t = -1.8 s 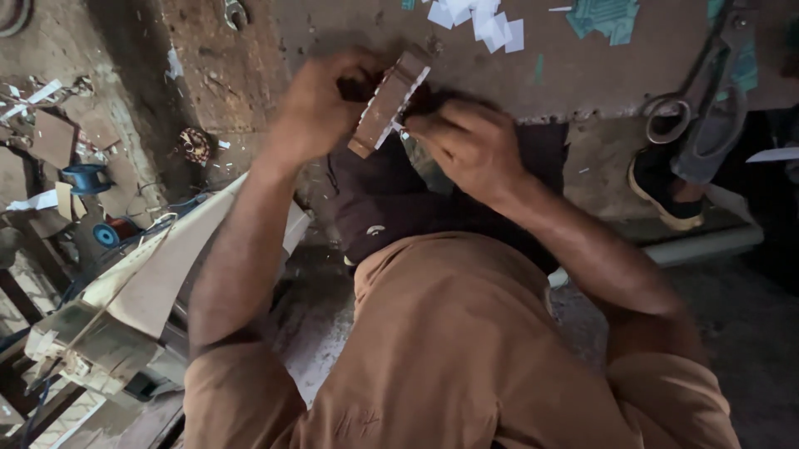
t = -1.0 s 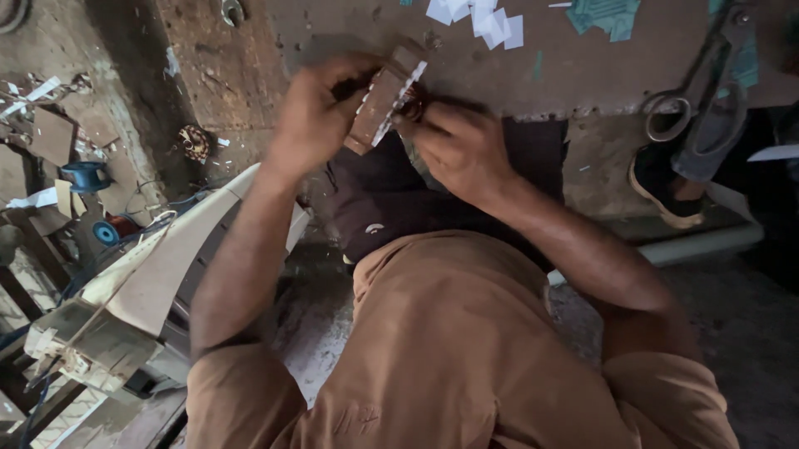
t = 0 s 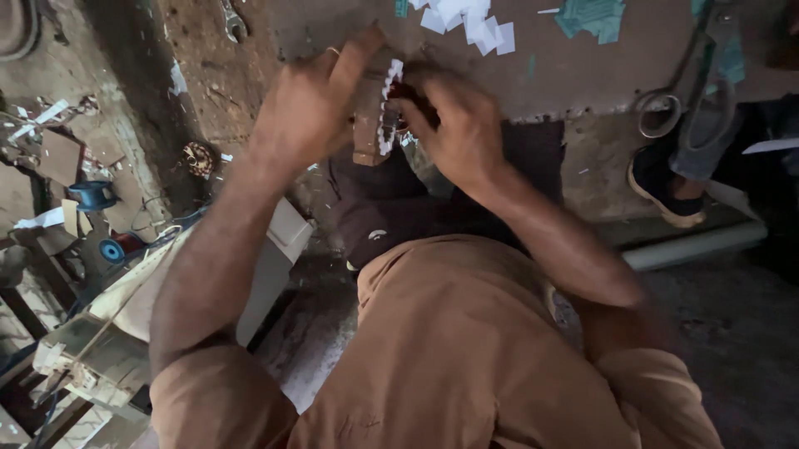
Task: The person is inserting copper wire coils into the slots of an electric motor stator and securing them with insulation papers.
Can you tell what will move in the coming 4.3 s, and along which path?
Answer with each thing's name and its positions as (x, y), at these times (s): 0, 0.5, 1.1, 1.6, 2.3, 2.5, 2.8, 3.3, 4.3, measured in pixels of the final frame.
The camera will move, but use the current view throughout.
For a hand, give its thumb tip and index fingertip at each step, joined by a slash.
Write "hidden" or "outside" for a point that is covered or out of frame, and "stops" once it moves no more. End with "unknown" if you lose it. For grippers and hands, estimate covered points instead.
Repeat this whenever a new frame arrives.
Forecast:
left hand: (364, 103)/(374, 28) (362, 106)/(368, 29) (374, 109)/(369, 31) (363, 91)/(371, 23) (361, 92)/(383, 48) (363, 92)/(376, 43) (362, 93)/(370, 41) (375, 119)/(374, 34) (369, 91)/(384, 96)
right hand: (400, 108)/(413, 79) (410, 105)/(410, 83) (415, 99)/(416, 83) (431, 136)/(420, 118) (411, 109)/(410, 81) (413, 107)/(414, 83) (415, 92)/(409, 79) (402, 135)/(392, 35) (409, 107)/(417, 78)

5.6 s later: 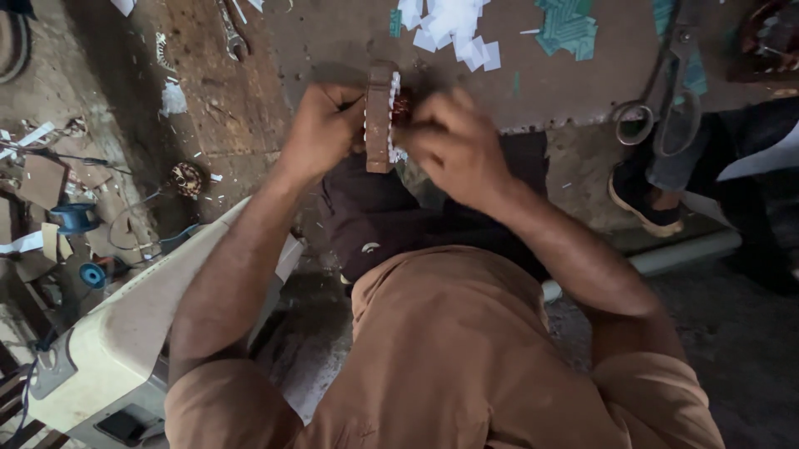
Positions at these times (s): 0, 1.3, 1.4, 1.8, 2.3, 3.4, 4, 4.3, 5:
left hand: (375, 98)/(386, 115) (376, 125)/(370, 88) (374, 123)/(373, 91) (371, 120)/(376, 97) (373, 120)/(377, 100) (367, 109)/(385, 62) (368, 106)/(375, 64) (360, 114)/(368, 110) (372, 120)/(384, 117)
right hand: (403, 143)/(402, 132) (416, 115)/(408, 92) (418, 112)/(409, 91) (413, 106)/(415, 104) (414, 104)/(410, 95) (410, 118)/(418, 101) (414, 109)/(408, 98) (447, 110)/(420, 88) (442, 126)/(427, 107)

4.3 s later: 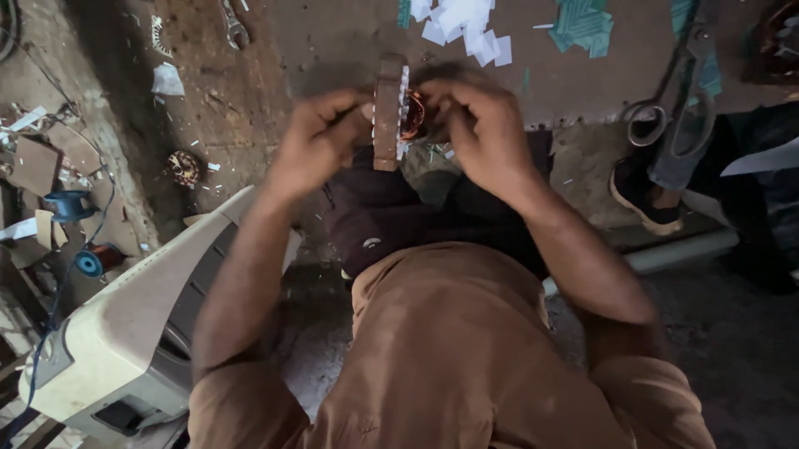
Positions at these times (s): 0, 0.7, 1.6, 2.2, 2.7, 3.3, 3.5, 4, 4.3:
left hand: (365, 107)/(373, 103) (378, 114)/(389, 110) (389, 111)/(387, 87) (382, 113)/(384, 89) (374, 97)/(381, 85) (393, 96)/(404, 47) (386, 97)/(402, 61) (392, 100)/(394, 53) (377, 99)/(362, 49)
right hand: (454, 105)/(428, 82) (449, 121)/(435, 101) (423, 114)/(420, 94) (424, 101)/(424, 89) (414, 115)/(418, 90) (415, 113)/(424, 86) (419, 115)/(428, 93) (462, 102)/(465, 85) (476, 136)/(498, 94)

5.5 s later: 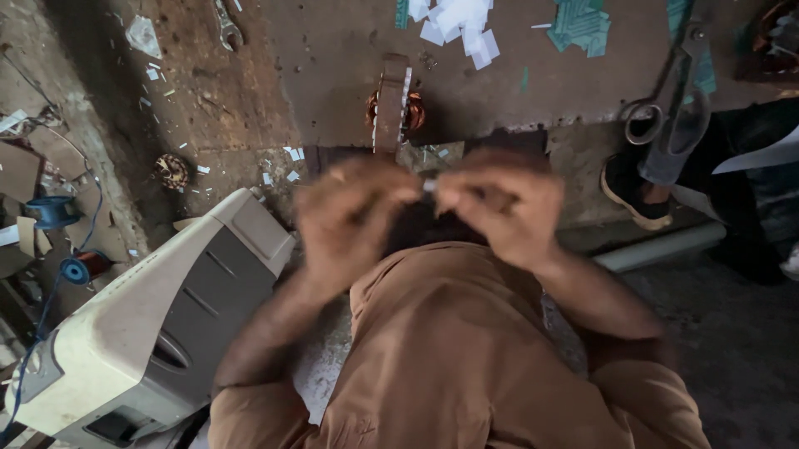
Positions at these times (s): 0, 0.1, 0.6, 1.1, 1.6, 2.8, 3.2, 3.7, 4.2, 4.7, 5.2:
motor stator with copper coils: (392, 109) (392, 109) (394, 113) (396, 113) (398, 113) (390, 115) (386, 114) (387, 115) (381, 113) (374, 117) (368, 124)
small white insulation paper: (429, 185) (435, 117) (416, 94) (414, 93) (414, 94) hidden hidden hidden hidden hidden hidden
left hand: (390, 181)/(395, 179) (331, 121)/(331, 116) (387, 94)/(394, 42) (382, 92)/(393, 41) (379, 92)/(392, 39) (356, 108)/(384, 46) (363, 105)/(380, 48) (384, 150)/(347, 96) (377, 64)/(370, 89) (373, 67)/(374, 70) (349, 73)/(370, 97)
right hand: (447, 179)/(448, 165) (447, 140)/(448, 129) (419, 107)/(424, 96) (418, 105)/(423, 93) (420, 99)/(424, 90) (410, 99)/(429, 84) (403, 95)/(425, 87) (444, 122)/(430, 108) (375, 171)/(379, 146) (386, 161)/(378, 146) (435, 146)/(430, 122)

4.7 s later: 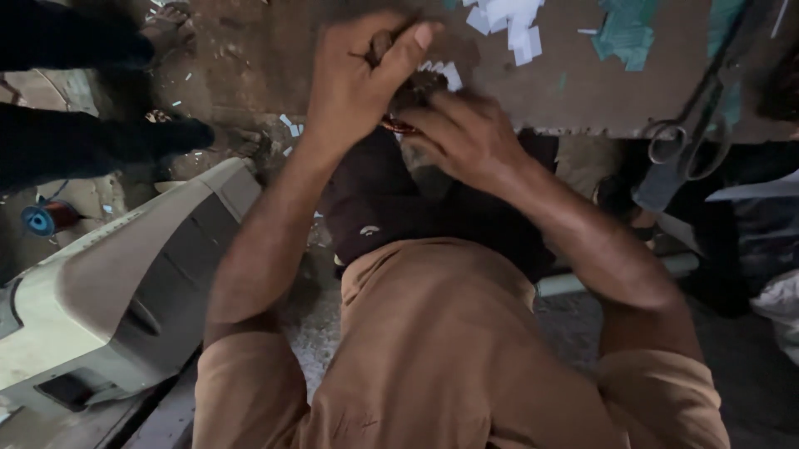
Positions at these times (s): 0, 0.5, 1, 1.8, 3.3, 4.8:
motor stator with copper coils: (412, 85) (405, 91) (401, 98) (426, 76) (435, 66) (439, 57)
left hand: (423, 30)/(420, 36) (396, 32)/(409, 65) (396, 117)/(379, 67) (435, 59)/(430, 58) (452, 41)/(445, 47) (447, 20)/(435, 35)
right hand: (410, 136)/(407, 118) (465, 127)/(468, 100) (415, 161)/(415, 141) (423, 135)/(417, 130) (417, 128)/(413, 119) (461, 125)/(461, 111)

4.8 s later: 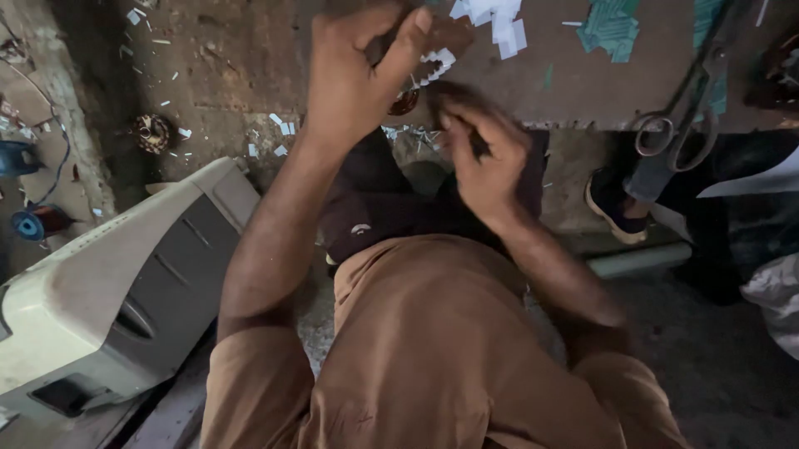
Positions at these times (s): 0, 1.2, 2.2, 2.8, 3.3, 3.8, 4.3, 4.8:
motor stator with copper coils: (418, 56) (413, 78) (421, 73) (419, 70) (412, 81) (415, 83) (412, 88) (429, 92)
left hand: (425, 19)/(414, 33) (413, 143)/(386, 104) (373, 97)/(381, 7) (402, 136)/(391, 110) (373, 64)/(389, 87) (381, 61)/(389, 89) (377, 68)/(377, 87) (424, 153)/(451, 86)
right hand: (444, 123)/(443, 109) (418, 137)/(429, 109) (490, 63)/outside (443, 128)/(445, 106) (465, 64)/(454, 51) (467, 90)/(452, 63) (449, 131)/(457, 101) (560, 118)/(520, 119)

